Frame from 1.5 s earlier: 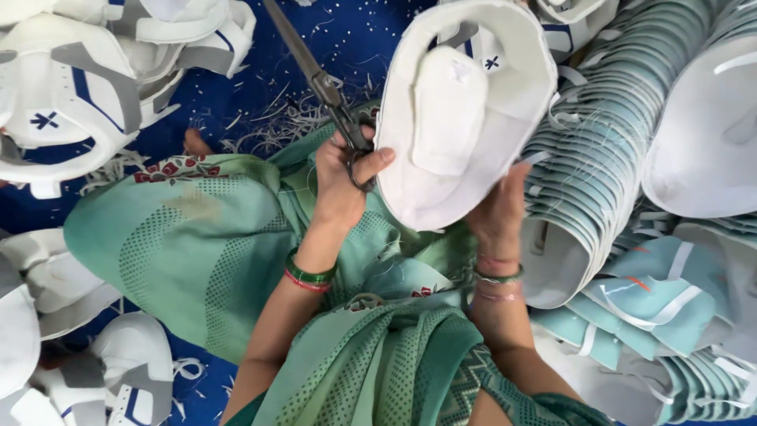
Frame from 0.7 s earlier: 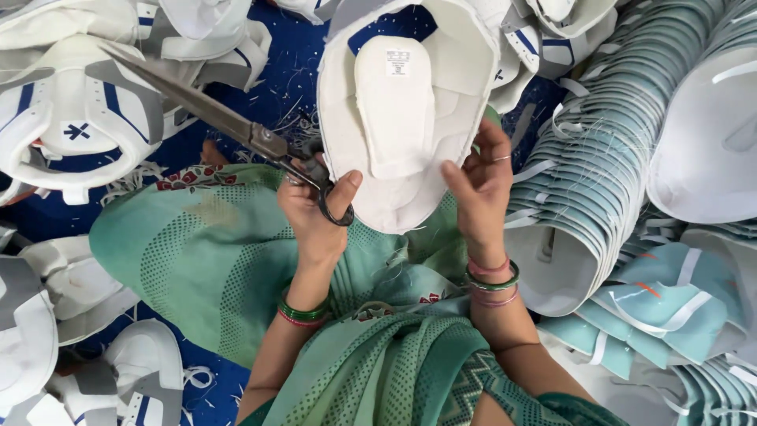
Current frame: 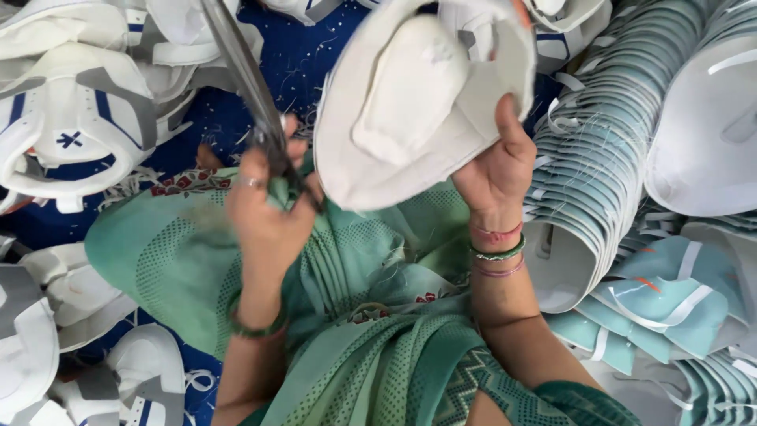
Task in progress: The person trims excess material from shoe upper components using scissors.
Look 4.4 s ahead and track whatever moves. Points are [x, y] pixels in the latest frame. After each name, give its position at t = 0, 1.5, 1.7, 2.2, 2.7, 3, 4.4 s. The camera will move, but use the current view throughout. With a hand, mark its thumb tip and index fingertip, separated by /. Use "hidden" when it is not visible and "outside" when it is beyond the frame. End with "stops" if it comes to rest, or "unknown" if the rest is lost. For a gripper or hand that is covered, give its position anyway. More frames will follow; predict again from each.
large metal scissors: [263, 118] [369, 216] [312, 183] [293, 158] [345, 237] [361, 262] hidden
white shoe upper with grey and blue trim: [423, 101] [457, 87] [465, 79] [482, 75] [471, 82] [449, 93] hidden
left hand: [320, 175]/[293, 147] [321, 251]/[320, 223] [319, 235]/[308, 206] [330, 209]/[324, 184] [311, 291]/[319, 243] [336, 308]/[352, 289] outside
right hand: [507, 100]/[484, 60] [518, 144]/[543, 91] [537, 131]/[541, 84] [514, 118]/[496, 94] [508, 101]/[491, 82] [495, 101]/[476, 85] [472, 343]/[462, 330]

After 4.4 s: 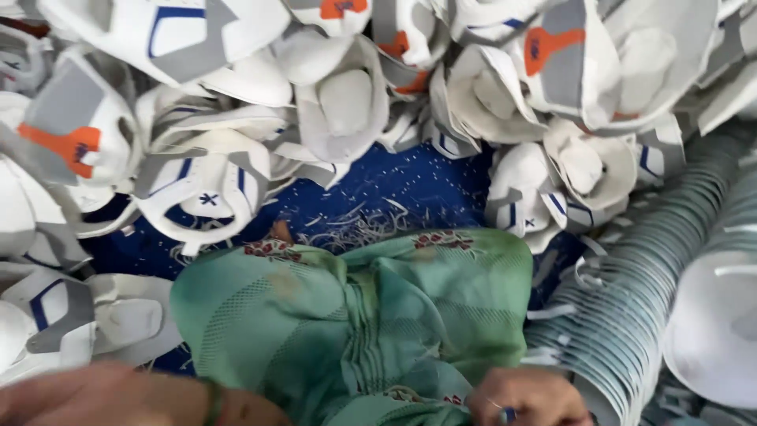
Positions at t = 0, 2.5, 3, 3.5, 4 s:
large metal scissors: hidden [378, 253] [202, 359] outside outside
white shoe upper with grey and blue trim: [203, 183] [203, 183] [203, 183] [203, 183] [54, 277]
right hand: outside/[486, 421] [363, 251]/[358, 263] [187, 374]/[180, 374] outside [136, 334]/[153, 313]

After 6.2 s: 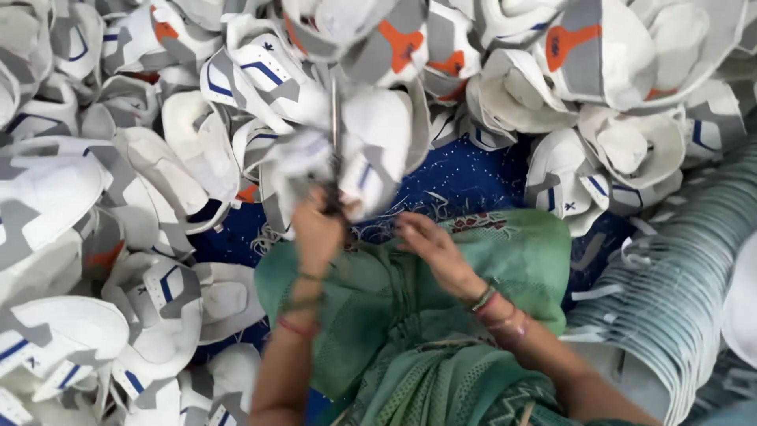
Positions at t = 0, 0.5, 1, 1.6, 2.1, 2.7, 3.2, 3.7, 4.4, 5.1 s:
large metal scissors: [336, 160] [396, 265] [403, 205] [410, 229] [352, 306] [304, 231] [375, 241] [397, 250] [409, 252] [418, 262]
white shoe upper with orange heel patch: [339, 160] [473, 206] [480, 233] [510, 336] [439, 360] [448, 154] [453, 160] [434, 170] [449, 161] [445, 161]
left hand: [356, 202]/[337, 203] [406, 302]/[401, 292] [410, 240]/[401, 239] [424, 265]/[418, 261] [424, 340]/[419, 298] [367, 272]/[371, 259] [339, 254]/[354, 224] [363, 257]/[363, 250] [376, 272]/[376, 247] [395, 275]/[382, 272]
right hand: [396, 237]/[384, 227] [491, 238]/[487, 239] [507, 264]/[499, 262] [549, 347]/[539, 338] [525, 300]/[514, 272] [569, 173]/[543, 164] [576, 170]/[538, 163] [545, 170]/[517, 169] [559, 181]/[531, 172] [554, 186]/[526, 173]

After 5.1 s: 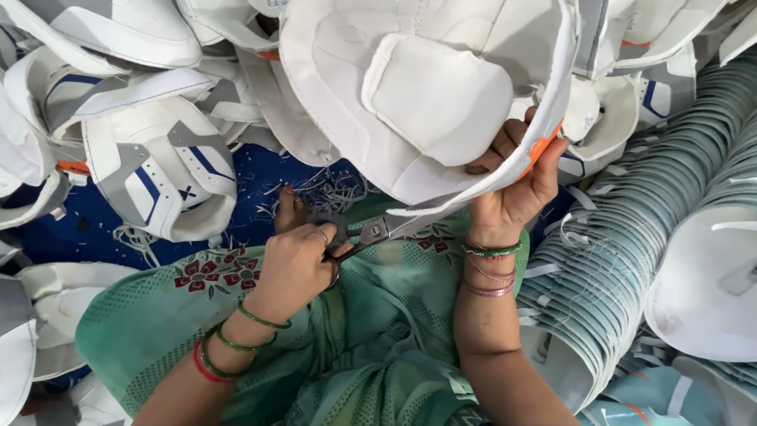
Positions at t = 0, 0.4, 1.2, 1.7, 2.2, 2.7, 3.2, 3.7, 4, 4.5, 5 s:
large metal scissors: [376, 231] [389, 232] [394, 224] [381, 221] [382, 224] [381, 222] [379, 218] [381, 226] [392, 243] [380, 224] [377, 222]
white shoe upper with orange heel patch: [426, 95] [429, 94] [413, 83] [413, 101] [452, 85] [415, 90] [397, 94] [417, 93] [474, 87] [429, 87] [431, 92]
left hand: [346, 247]/[328, 243] [358, 249]/[341, 245] [381, 277]/[355, 257] [363, 263]/[342, 247] [351, 279]/[336, 244] [360, 264]/[341, 249] [365, 265]/[332, 248] [363, 272]/[343, 249] [363, 296]/[349, 252] [367, 265]/[346, 250] [366, 265]/[348, 234]
right hand: [570, 143]/[536, 121] [564, 149]/[533, 132] [508, 164]/[496, 129] [512, 182]/[492, 130] [526, 184]/[514, 141] [489, 189]/[484, 141] [455, 205]/[457, 173] [488, 184]/[482, 151] [512, 196]/[514, 163] [461, 206]/[459, 176] [439, 209]/[438, 197]

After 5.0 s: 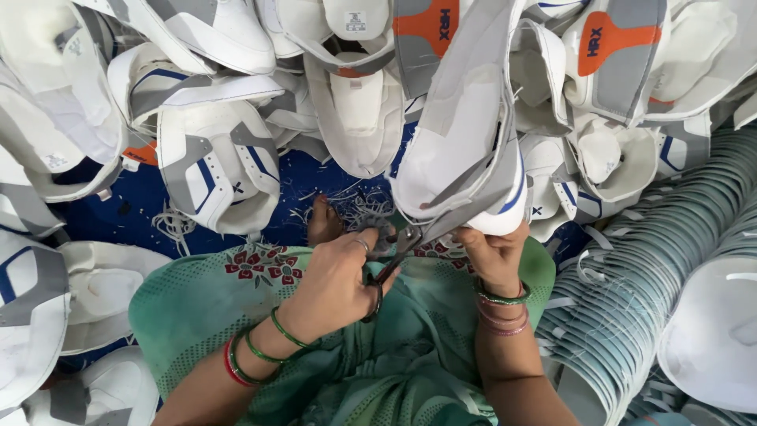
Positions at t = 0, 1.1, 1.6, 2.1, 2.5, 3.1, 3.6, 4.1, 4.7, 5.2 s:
large metal scissors: [409, 237] [408, 229] [391, 207] [403, 201] [390, 187] [365, 172] [295, 111] [329, 134] [492, 209] [446, 236]
white shoe upper with orange heel patch: [467, 124] [520, 123] [598, 135] [577, 114] [570, 115] [532, 112] [436, 144] [458, 135] [568, 263] [564, 255]
left hand: [395, 277]/[380, 246] [399, 277]/[389, 258] [360, 252]/[355, 192] [372, 251]/[380, 232] [364, 233]/[347, 185] [352, 217]/[361, 199] [344, 182]/[343, 161] [399, 222]/[386, 197] [494, 255]/[486, 238] [398, 232]/[416, 212]
right hand: [466, 231]/[465, 220] [463, 214]/[466, 194] [466, 197]/[474, 189] [447, 197]/[447, 185] [452, 205]/[445, 186] [463, 217]/[469, 198] [538, 167]/[509, 143] [507, 198]/[523, 148] [564, 299]/[583, 286] [545, 256]/[548, 254]

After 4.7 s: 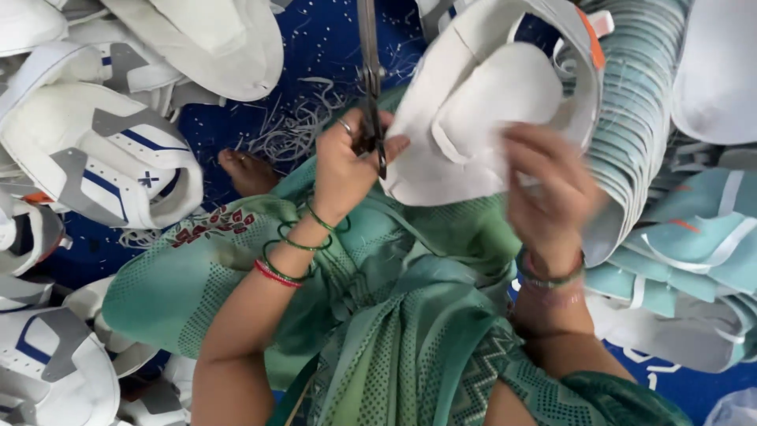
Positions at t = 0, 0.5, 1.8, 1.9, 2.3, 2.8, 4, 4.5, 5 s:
large metal scissors: [371, 89] [362, 140] [367, 137] [346, 128] [358, 96] [367, 99] [340, 87] [250, 83] [425, 225]
white shoe upper with orange heel patch: [491, 104] [490, 92] [489, 92] [492, 91] [482, 92] [479, 93] [484, 99] [511, 90] [430, 177]
left hand: [404, 143]/[387, 127] [308, 168]/[310, 136] [317, 161]/[317, 139] [328, 166]/[320, 134] [395, 146]/[381, 137] [390, 159]/[384, 138] [387, 140]/[373, 127] [331, 146]/[321, 128] [428, 300]/[434, 279]
right hand: [496, 154]/[502, 133] [472, 104]/[473, 100] [497, 103]/[497, 111] [486, 158]/[483, 159] [458, 211]/[445, 196] [419, 124]/[422, 123] [495, 234]/[483, 220] [549, 153]/[553, 139] [462, 122]/[464, 116]

